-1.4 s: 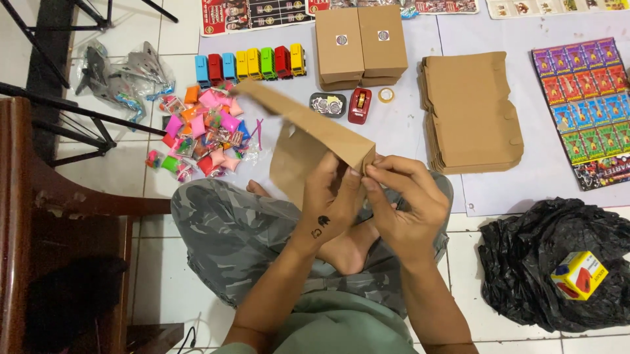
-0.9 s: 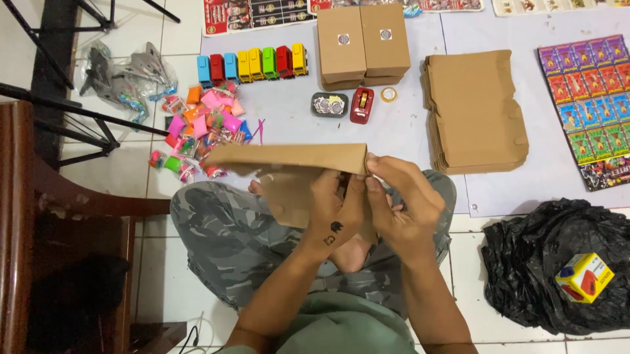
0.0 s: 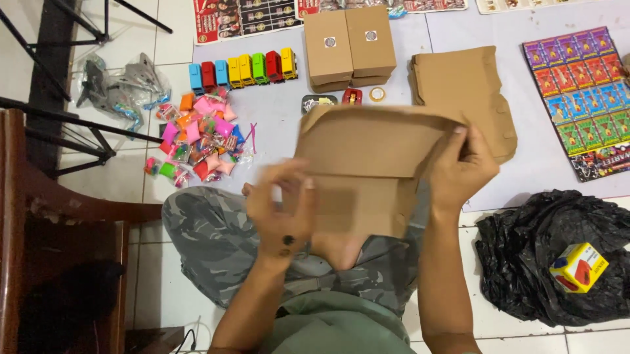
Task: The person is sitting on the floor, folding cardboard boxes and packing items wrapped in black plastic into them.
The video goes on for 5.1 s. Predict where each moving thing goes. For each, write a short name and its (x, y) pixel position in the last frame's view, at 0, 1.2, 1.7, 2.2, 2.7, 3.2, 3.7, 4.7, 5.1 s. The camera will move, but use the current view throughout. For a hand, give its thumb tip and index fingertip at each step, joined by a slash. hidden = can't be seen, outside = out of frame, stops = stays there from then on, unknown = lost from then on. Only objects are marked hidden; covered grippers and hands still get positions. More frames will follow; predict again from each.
brown cardboard folding box: (369, 167) (375, 130) (367, 117) (353, 132) (346, 123) (341, 121) (339, 123) (346, 134) (347, 132)
left hand: (321, 178)/(308, 163) (336, 155)/(343, 133) (352, 151)/(337, 138) (330, 150)/(332, 145) (327, 151)/(325, 146) (324, 149)/(321, 145) (321, 149)/(320, 148) (322, 148)/(322, 145) (321, 154)/(321, 142)
right hand: (462, 127)/(452, 123) (388, 121)/(380, 123) (365, 133)/(361, 137) (357, 137)/(351, 147) (355, 141)/(346, 154) (346, 144)/(340, 160) (341, 146)/(336, 161) (346, 149)/(337, 146) (342, 150)/(341, 144)

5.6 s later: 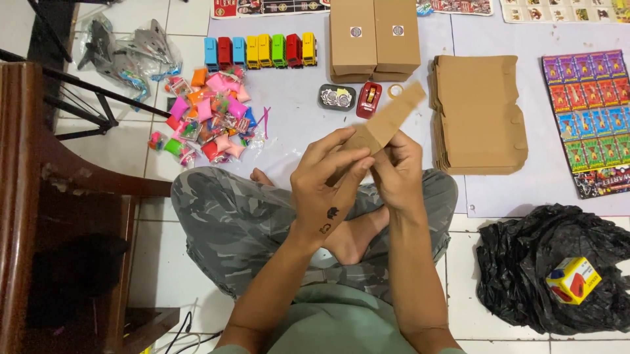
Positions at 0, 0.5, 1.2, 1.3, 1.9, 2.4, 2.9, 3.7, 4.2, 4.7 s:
brown cardboard folding box: (376, 131) (372, 127) (367, 155) (369, 154) (340, 129) (335, 126) (355, 97) (388, 133) (407, 124) (408, 130)
left hand: (369, 159)/(367, 147) (363, 164)/(340, 130) (353, 181)/(335, 139) (354, 180)/(336, 140) (296, 139)/(296, 138) (302, 133)/(280, 120) (296, 145)/(282, 132) (317, 142)/(323, 126) (338, 142)/(341, 125) (333, 142)/(341, 131)
right hand: (370, 148)/(365, 136) (374, 139)/(369, 140) (389, 95)/(383, 127) (387, 94)/(383, 127) (399, 137)/(414, 119) (415, 136)/(405, 126) (432, 128)/(426, 116) (361, 151)/(370, 130) (381, 136)/(398, 121) (367, 133)/(376, 132)

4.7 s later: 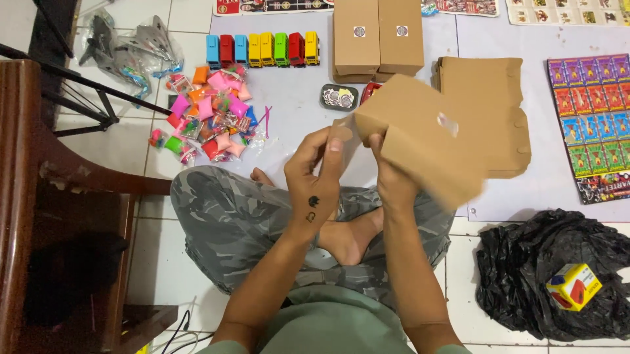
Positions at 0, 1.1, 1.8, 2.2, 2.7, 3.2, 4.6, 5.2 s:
brown cardboard folding box: (413, 133) (408, 151) (411, 142) (411, 159) (392, 151) (396, 138) (366, 151) (360, 134)
left hand: (337, 143)/(346, 132) (361, 146)/(360, 136) (370, 153)/(374, 130) (367, 152)/(369, 135) (378, 164)/(356, 135) (373, 162)/(346, 128) (306, 157)/(303, 138) (398, 199)/(396, 199)
right hand: (371, 135)/(381, 134) (385, 160)/(395, 154) (390, 163)/(399, 155) (389, 164)/(399, 155) (364, 142)/(379, 129) (362, 142)/(375, 128) (419, 184)/(410, 152) (426, 158)/(410, 162)

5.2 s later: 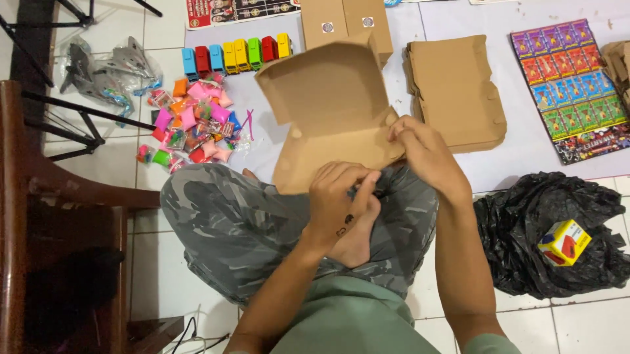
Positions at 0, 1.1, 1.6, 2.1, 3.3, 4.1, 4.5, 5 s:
brown cardboard folding box: (333, 118) (320, 154) (361, 136) (339, 132) (314, 122) (313, 115) (311, 117) (320, 116)
left hand: (376, 174)/(374, 174) (359, 155)/(356, 163) (372, 168)/(378, 172) (373, 156)/(377, 161) (360, 143)/(362, 131) (353, 139)/(357, 130) (347, 132)/(354, 128) (354, 135)/(362, 139)
right hand: (399, 132)/(385, 139) (366, 140)/(366, 137) (374, 151)/(377, 148) (383, 140)/(386, 143) (374, 125)/(372, 130) (368, 129)/(367, 128) (357, 136)/(358, 134) (358, 148)/(361, 143)

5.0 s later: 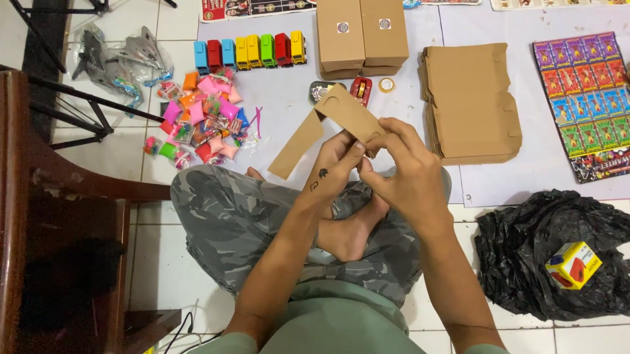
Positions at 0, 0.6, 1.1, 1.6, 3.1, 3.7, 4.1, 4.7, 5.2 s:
brown cardboard folding box: (330, 120) (397, 118) (427, 90) (416, 133) (413, 112) (392, 123) (392, 123) (396, 125) (398, 125)
left hand: (364, 142)/(372, 146) (381, 169)/(370, 157) (398, 155)/(363, 108) (377, 152)/(349, 118) (369, 154)/(362, 158) (364, 150)/(361, 154) (362, 152)/(359, 155) (362, 156)/(363, 144) (367, 166)/(364, 151)
right hand: (367, 156)/(371, 151) (452, 158)/(447, 155) (422, 152)/(423, 145) (435, 157)/(434, 148) (375, 160)/(371, 156) (389, 154)/(386, 148) (374, 155)/(378, 150) (374, 151)/(370, 142) (370, 155)/(367, 148)

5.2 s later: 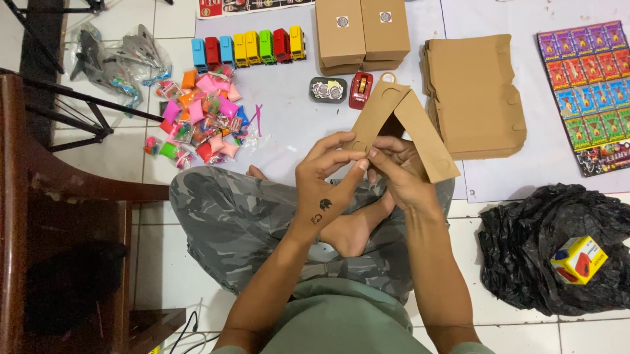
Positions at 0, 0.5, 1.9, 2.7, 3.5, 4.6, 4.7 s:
brown cardboard folding box: (399, 120) (373, 122) (327, 119) (340, 165) (336, 163) (350, 168) (355, 169)
left hand: (367, 163)/(364, 147) (345, 140)/(331, 117) (295, 147)/(302, 146) (306, 160)/(310, 176) (300, 164)/(303, 176) (306, 167)/(313, 166) (306, 165)/(314, 166)
right hand: (370, 150)/(368, 143) (355, 159)/(351, 149) (318, 187)/(330, 188) (355, 125)/(363, 100) (375, 109)/(362, 106) (377, 104)/(379, 96) (379, 102)/(380, 102)

